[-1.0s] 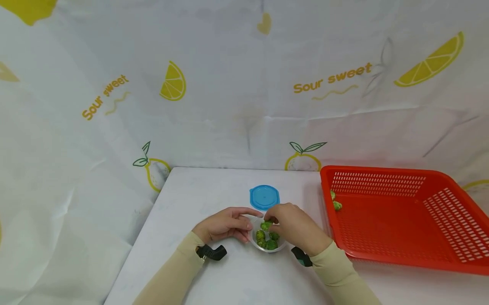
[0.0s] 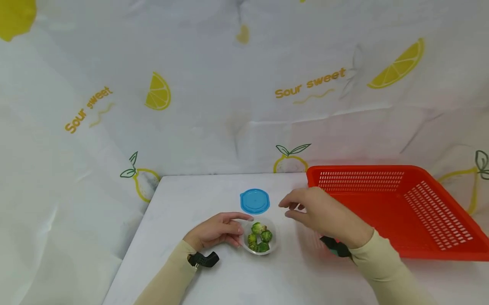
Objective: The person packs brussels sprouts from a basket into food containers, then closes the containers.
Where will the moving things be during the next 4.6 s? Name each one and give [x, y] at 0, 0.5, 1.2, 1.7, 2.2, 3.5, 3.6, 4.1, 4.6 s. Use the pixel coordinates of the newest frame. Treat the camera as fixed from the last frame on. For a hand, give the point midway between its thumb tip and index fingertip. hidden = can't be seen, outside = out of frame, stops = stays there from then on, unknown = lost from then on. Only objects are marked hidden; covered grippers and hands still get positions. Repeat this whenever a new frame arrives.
green brussels sprout: [323, 204] [323, 204] [322, 204] [322, 203] [323, 203] [311, 197] [301, 202] [275, 222] [267, 232]
right hand: [290, 214] [331, 200] [328, 205] [325, 206] [325, 205] [314, 203] [305, 207] [278, 227] [272, 238]

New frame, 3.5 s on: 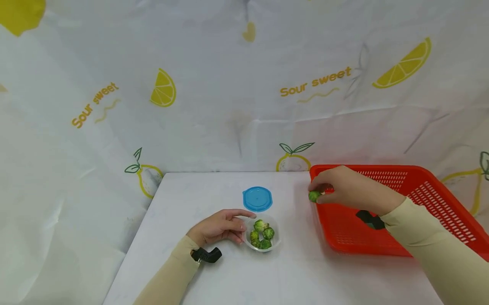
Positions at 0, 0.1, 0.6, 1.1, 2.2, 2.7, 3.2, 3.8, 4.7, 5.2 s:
green brussels sprout: [314, 196] [305, 200] [278, 220] [270, 229] [270, 235] stops
small pale brussels sprout piece: [323, 194] [323, 194] [323, 194] [323, 194] [323, 194] [323, 194] [323, 194] [322, 193] [330, 190] [335, 189]
right hand: [318, 202] [309, 205] [281, 225] [275, 235] [323, 194] [336, 189] [334, 191] [328, 195] unknown

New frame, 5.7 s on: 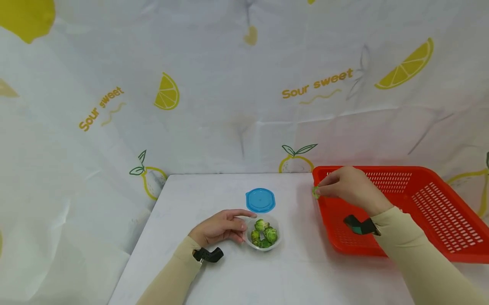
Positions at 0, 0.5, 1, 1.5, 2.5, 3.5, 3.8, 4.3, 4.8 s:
small pale brussels sprout piece: [316, 192] [275, 208] [261, 226] [259, 230] hidden hidden hidden hidden hidden
left hand: [256, 223] [255, 222] [255, 222] [255, 222] [252, 208] [250, 197] [251, 195] [249, 195] [247, 193]
right hand: [322, 193] [282, 208] [267, 223] [265, 227] [280, 198] [280, 197] [278, 198] [279, 194] [284, 192]

